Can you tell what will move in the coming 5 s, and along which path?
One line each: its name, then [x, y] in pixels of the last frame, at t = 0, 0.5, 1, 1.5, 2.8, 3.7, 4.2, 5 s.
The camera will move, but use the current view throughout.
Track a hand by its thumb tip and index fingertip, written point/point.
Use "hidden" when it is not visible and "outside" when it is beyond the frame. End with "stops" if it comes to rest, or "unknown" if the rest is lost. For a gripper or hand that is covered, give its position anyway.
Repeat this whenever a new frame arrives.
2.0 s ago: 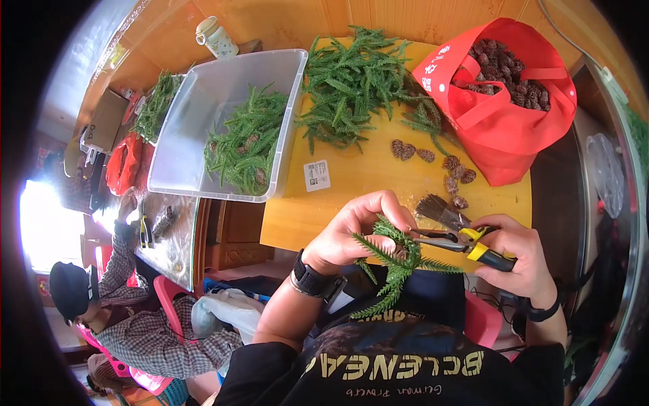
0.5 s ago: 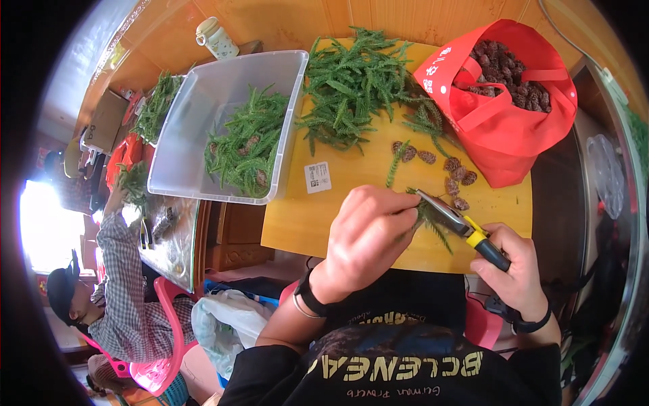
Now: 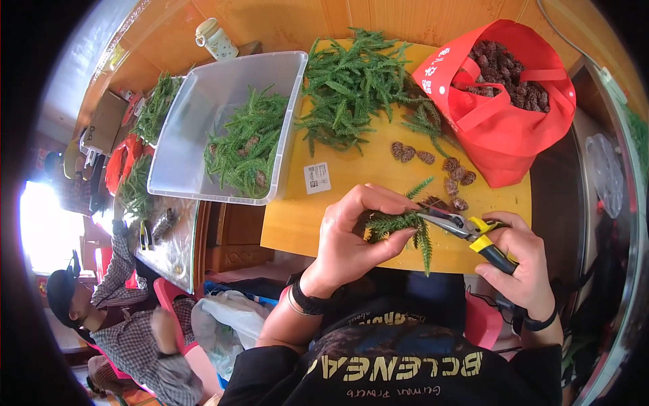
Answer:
yellow and black needle-nose pliers: [473, 233] [470, 230] [471, 237] [471, 238] [469, 239] [465, 234] [463, 252] [463, 244]
green artificial pine sprig with pine cone: [402, 222] [400, 223] [398, 221] [399, 242] [398, 241] [394, 229] [393, 260] [398, 252]
left hand: [409, 234]/[396, 213] [406, 227]/[399, 215] [406, 228]/[395, 213] [400, 246]/[391, 224] [401, 240]/[388, 219] [405, 235]/[389, 219] [400, 255]/[392, 229] [406, 249]/[394, 222]
right hand: [480, 271]/[499, 259] [475, 257]/[492, 254] [481, 276]/[483, 255] [477, 277]/[481, 251] [475, 276]/[476, 255] [473, 273]/[483, 261] [470, 285]/[478, 271] [470, 278]/[476, 264]

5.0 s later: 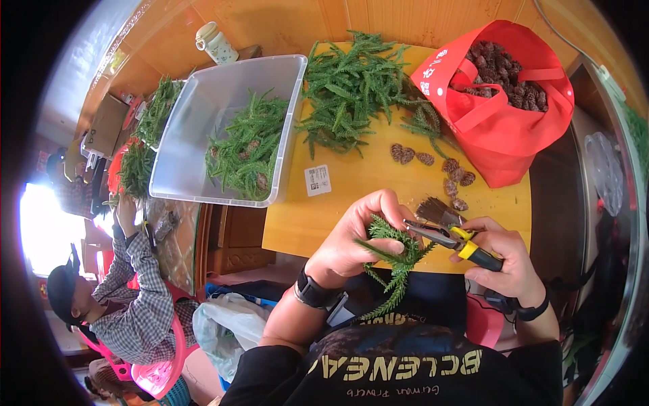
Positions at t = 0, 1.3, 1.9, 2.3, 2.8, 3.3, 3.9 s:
yellow and black needle-nose pliers: [461, 244] [465, 226] [450, 219] [441, 216] [440, 215] [443, 211] [469, 227]
green artificial pine sprig with pine cone: [396, 252] [400, 223] [397, 220] [400, 226] [400, 226] [397, 227] [390, 216]
left hand: [404, 249]/[392, 223] [408, 227]/[397, 216] [406, 226]/[396, 212] [408, 230]/[400, 218] [409, 230]/[402, 217] [406, 232]/[399, 218] [397, 220]/[383, 207]
right hand: [468, 277]/[475, 264] [469, 259]/[487, 253] [464, 252]/[449, 239] [452, 248]/[442, 240] [449, 246]/[442, 241] [451, 240]/[456, 241] [478, 261]/[481, 246]

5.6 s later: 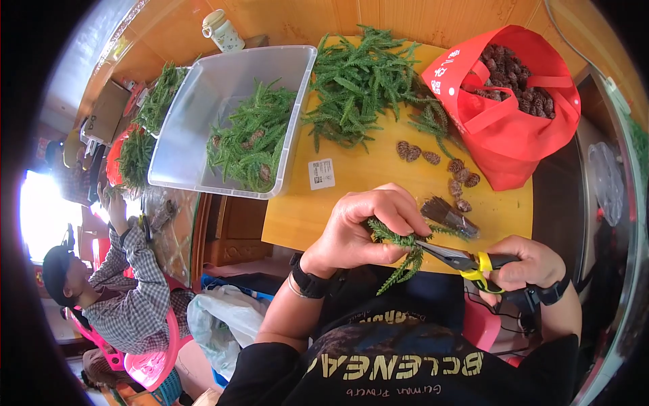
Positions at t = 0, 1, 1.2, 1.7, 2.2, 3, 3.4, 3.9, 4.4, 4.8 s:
yellow and black needle-nose pliers: [475, 264] [479, 286] [486, 268] [474, 229] [477, 235] [480, 237] [479, 244] [481, 251] stops
green artificial pine sprig with pine cone: [401, 242] [390, 254] [381, 231] [390, 233] [386, 236] [389, 246] [386, 261] [388, 265] stops
left hand: [413, 256]/[401, 235] [400, 267]/[387, 249] [390, 241]/[369, 230] [404, 245]/[384, 230] [401, 242]/[384, 235] [405, 252]/[389, 243] [403, 271]/[389, 246] [401, 282]/[392, 256] [399, 288]/[392, 266] [400, 290]/[395, 261]
right hand: [498, 273]/[487, 286] [496, 319]/[481, 319] [499, 311]/[489, 288] [486, 268]/[501, 247] [489, 256]/[506, 247] [489, 261]/[504, 245] [492, 255]/[505, 240] [501, 261]/[520, 249] [493, 257]/[497, 242] [501, 257]/[516, 245]

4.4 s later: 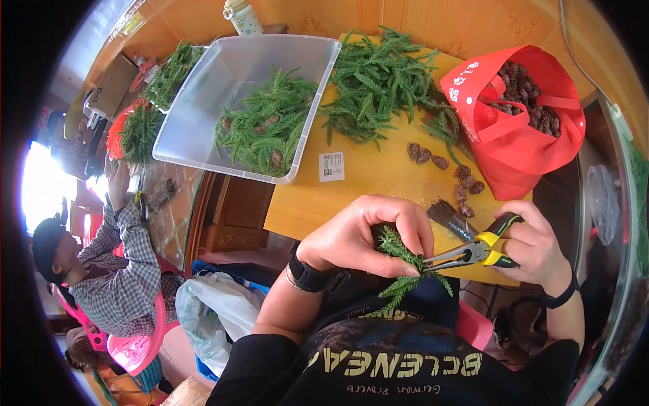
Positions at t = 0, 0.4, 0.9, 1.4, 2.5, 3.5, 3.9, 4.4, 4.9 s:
yellow and black needle-nose pliers: [484, 251] [485, 252] [487, 234] [484, 236] [478, 252] [483, 248] [516, 214] [513, 218] [497, 218]
green artificial pine sprig with pine cone: [403, 262] [405, 258] [411, 231] [409, 238] [406, 255] [412, 238] [349, 163] hidden hidden
left hand: [413, 280]/[408, 258] [413, 282]/[411, 252] [425, 240]/[414, 228] [424, 254]/[411, 234] [419, 268]/[414, 245] [429, 246]/[421, 228] [366, 168]/[355, 149] [244, 94]/[220, 62] [381, 144]/[378, 117]
right hand: [494, 260]/[501, 245] [502, 260]/[518, 249] [487, 261]/[496, 241] [486, 259]/[500, 239] [484, 279]/[504, 261] [479, 274]/[489, 255] [521, 242]/[517, 242] [515, 239]/[521, 242] [492, 251]/[502, 239]

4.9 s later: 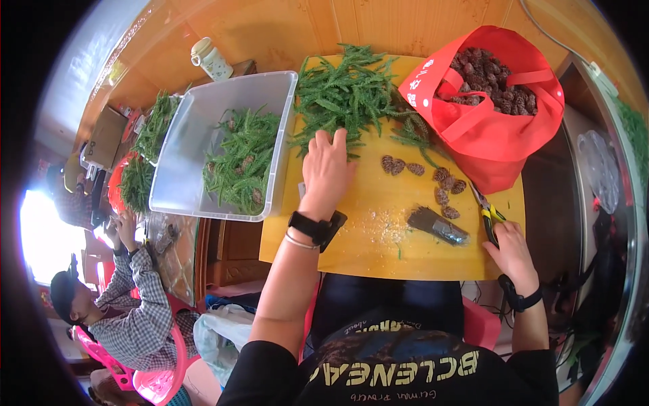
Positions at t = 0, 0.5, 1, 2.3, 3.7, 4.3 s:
yellow and black needle-nose pliers: [487, 211] [483, 209] [485, 212] [485, 212] [469, 244] [454, 246]
green artificial pine sprig: hidden [340, 152] [372, 178] [408, 229] [404, 214] [406, 224]
left hand: [354, 161]/[346, 135] [340, 135]/[332, 134] [341, 162]/[344, 168] [391, 237]/[393, 220] [395, 235]/[394, 222] [394, 245]/[398, 230]
right hand: [489, 245]/[497, 231] [492, 236]/[502, 224] [416, 200]/[417, 177] [434, 204]/[431, 195] [477, 271]/[477, 267] [465, 273]/[471, 266]

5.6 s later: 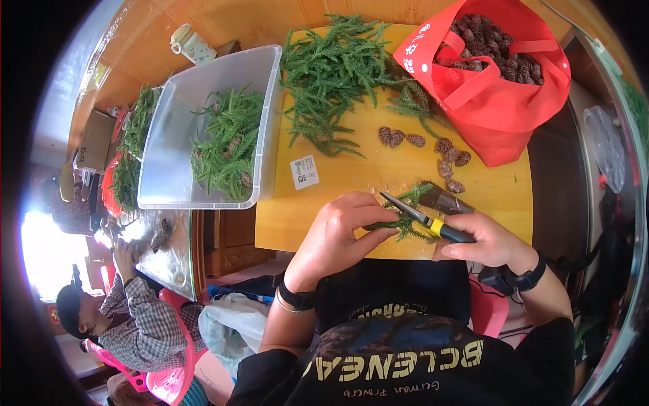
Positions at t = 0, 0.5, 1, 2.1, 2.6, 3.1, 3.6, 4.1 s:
yellow and black needle-nose pliers: [432, 224] [433, 225] [430, 226] [507, 202] [496, 197] hidden hidden hidden
green artificial pine sprig: [408, 215] [408, 217] [408, 216] [378, 192] [355, 183] [340, 192] stops
left hand: [385, 233]/[392, 218] [389, 236]/[393, 220] [388, 237]/[393, 222] [368, 220]/[373, 211] [363, 212]/[358, 192] [421, 193]/[422, 177] [419, 186]/[419, 184] [413, 180]/[414, 180]
right hand: [442, 251]/[445, 249] [450, 257]/[438, 246] [447, 249]/[457, 242] [510, 231]/[511, 221] [502, 230]/[510, 218] [466, 153]/[465, 147] [456, 173]/[459, 163] [454, 163]/[455, 149]

